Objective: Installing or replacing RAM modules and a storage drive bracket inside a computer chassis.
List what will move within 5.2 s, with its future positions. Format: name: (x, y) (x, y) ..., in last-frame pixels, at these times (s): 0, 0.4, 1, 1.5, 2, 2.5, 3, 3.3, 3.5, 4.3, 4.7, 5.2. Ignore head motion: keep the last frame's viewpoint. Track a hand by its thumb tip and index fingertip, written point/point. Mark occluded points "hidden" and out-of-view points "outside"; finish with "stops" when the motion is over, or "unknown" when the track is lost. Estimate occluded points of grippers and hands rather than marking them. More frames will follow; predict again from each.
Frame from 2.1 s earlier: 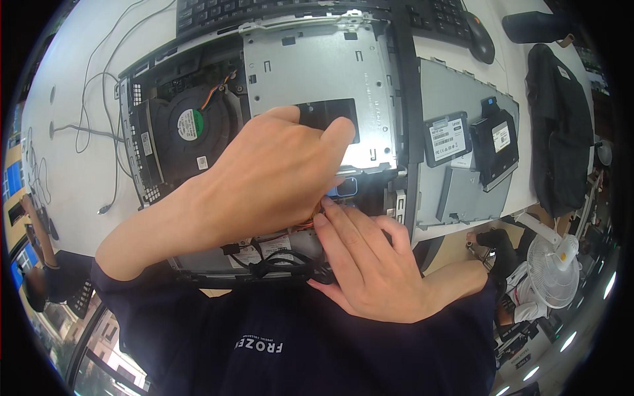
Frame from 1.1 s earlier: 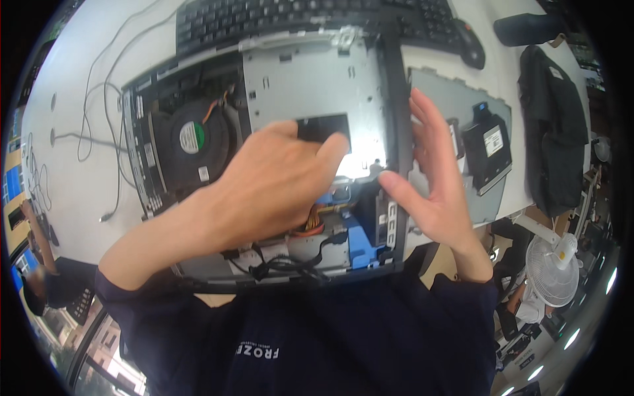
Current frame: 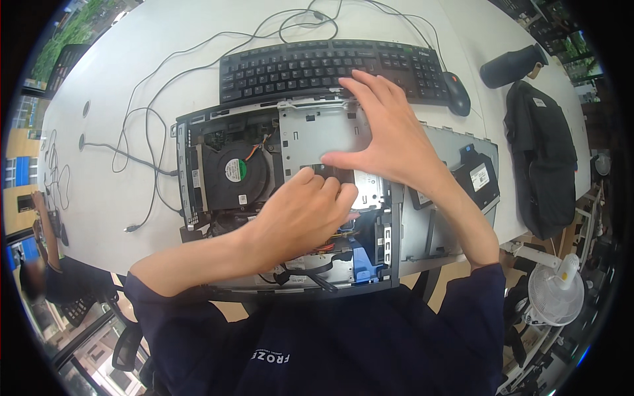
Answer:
left hand: (344, 215)/(326, 207) (307, 215)/(285, 165) (309, 218)/(304, 193) (310, 217)/(308, 192) (317, 218)/(310, 194) (314, 214)/(307, 194) (310, 214)/(303, 194) (298, 208)/(290, 144) (293, 208)/(308, 114) (288, 251)/(314, 239) (302, 213)/(316, 122) (327, 212)/(334, 129)
right hand: (335, 154)/(351, 79) (340, 158)/(335, 91) (344, 153)/(340, 100) (352, 152)/(343, 103) (357, 154)/(338, 94) (353, 216)/(389, 108) (359, 209)/(379, 114) (359, 213)/(381, 119) (363, 226)/(382, 129) (362, 218)/(327, 153) (390, 193)/(373, 101) (384, 184)/(369, 83)

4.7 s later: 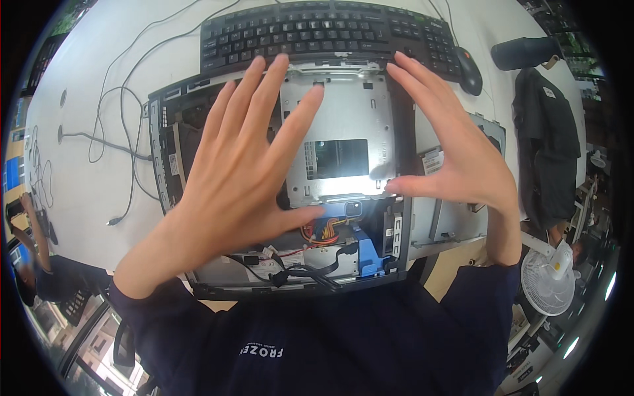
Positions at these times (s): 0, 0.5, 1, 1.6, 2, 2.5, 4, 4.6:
left hand: (299, 200)/(317, 94) (328, 198)/(338, 102) (284, 104)/(279, 42) (285, 79)/(275, 58) (290, 83)/(272, 64) (295, 85)/(279, 66) (306, 82)/(294, 73) (313, 85)/(297, 73)
right hand: (399, 178)/(386, 71) (392, 167)/(379, 50) (382, 96)/(367, 51) (373, 77)/(368, 62) (369, 73)/(372, 62) (369, 82)/(361, 54) (367, 198)/(348, 179) (347, 207)/(355, 191)

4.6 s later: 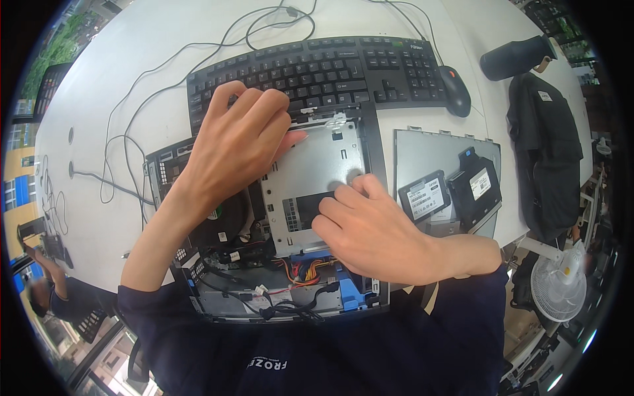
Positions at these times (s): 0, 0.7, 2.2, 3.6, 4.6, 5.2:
left hand: (291, 136)/(273, 129) (294, 133)/(278, 113) (303, 131)/(298, 113) (259, 136)/(255, 113) (258, 138)/(255, 116) (268, 134)/(259, 112)
right hand: (333, 246)/(337, 233) (328, 242)/(320, 228) (328, 239)/(320, 226) (338, 168)/(339, 130) (322, 132)/(318, 118) (333, 230)/(322, 212)

